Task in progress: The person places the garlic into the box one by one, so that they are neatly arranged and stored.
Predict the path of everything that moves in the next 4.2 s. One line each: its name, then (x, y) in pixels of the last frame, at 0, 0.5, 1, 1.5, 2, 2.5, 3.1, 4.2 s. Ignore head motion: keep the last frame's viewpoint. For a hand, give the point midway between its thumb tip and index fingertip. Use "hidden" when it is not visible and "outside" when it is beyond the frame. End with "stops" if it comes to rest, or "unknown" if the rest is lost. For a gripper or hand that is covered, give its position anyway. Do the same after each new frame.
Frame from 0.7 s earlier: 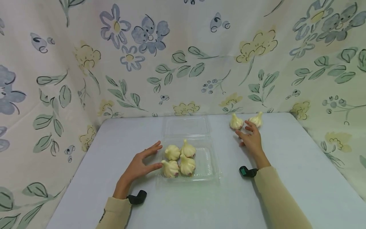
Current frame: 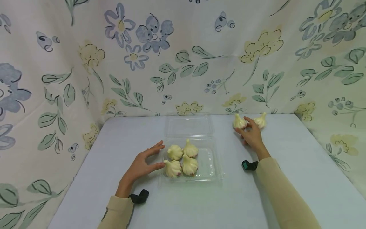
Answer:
white garlic bulb: (240, 123) (240, 123) (240, 124) (239, 126) (238, 130) (238, 132) (238, 132) (228, 133)
right hand: (241, 123) (240, 123) (241, 123) (240, 126) (239, 130) (239, 133) (239, 134) (229, 135)

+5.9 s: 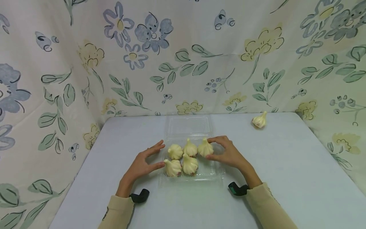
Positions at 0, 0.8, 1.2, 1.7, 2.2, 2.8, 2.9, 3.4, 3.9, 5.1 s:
right hand: (206, 151) (205, 151) (206, 152) (206, 152) (205, 152) (205, 151) (205, 151) (205, 151) (210, 145) (241, 133)

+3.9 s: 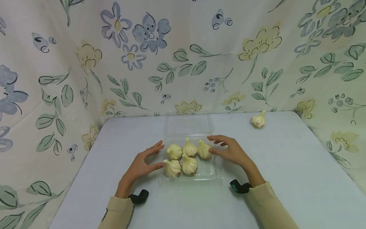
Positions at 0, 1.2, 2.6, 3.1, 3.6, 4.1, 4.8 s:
right hand: (208, 145) (240, 133) (260, 130) (264, 128) (264, 123) (263, 120) (261, 120)

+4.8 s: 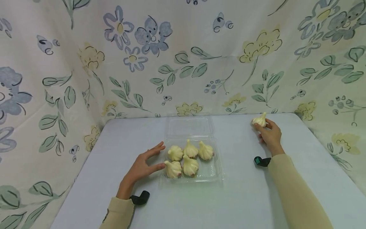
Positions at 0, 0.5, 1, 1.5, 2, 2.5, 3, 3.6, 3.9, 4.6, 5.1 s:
white garlic bulb: (260, 121) (258, 122) (255, 124) (252, 128) (249, 132) (248, 133) (249, 133) (242, 133) (238, 133) (228, 133) (220, 138)
right hand: (262, 121) (261, 122) (257, 124) (254, 129) (251, 132) (250, 134) (250, 134) (244, 135) (240, 134) (230, 135) (223, 141)

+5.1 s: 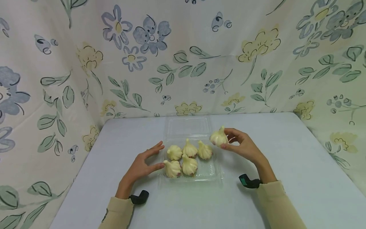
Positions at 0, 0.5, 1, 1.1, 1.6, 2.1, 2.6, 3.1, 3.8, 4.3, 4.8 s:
white garlic bulb: (219, 137) (213, 143) (209, 151) (208, 152) (209, 156) (208, 161) (207, 163) (206, 166) stops
right hand: (222, 140) (216, 146) (210, 152) (209, 154) (211, 159) (209, 164) (207, 166) (206, 168) (205, 168) (205, 168) (206, 165)

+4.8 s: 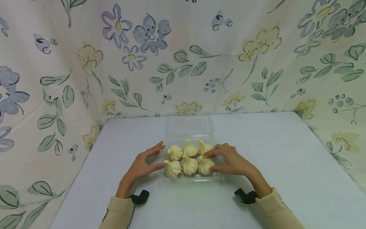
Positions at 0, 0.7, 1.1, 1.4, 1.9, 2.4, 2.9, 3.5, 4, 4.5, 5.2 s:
clear plastic clamshell box: (191, 149) (191, 149) (191, 149) (191, 149) (191, 149) (191, 150) (190, 148) (190, 143) (190, 142) (190, 143) (190, 149)
right hand: (206, 165) (218, 139) (217, 134) (214, 128) (212, 123) (210, 123) (210, 121) (211, 118) (213, 119) (215, 122) (219, 132)

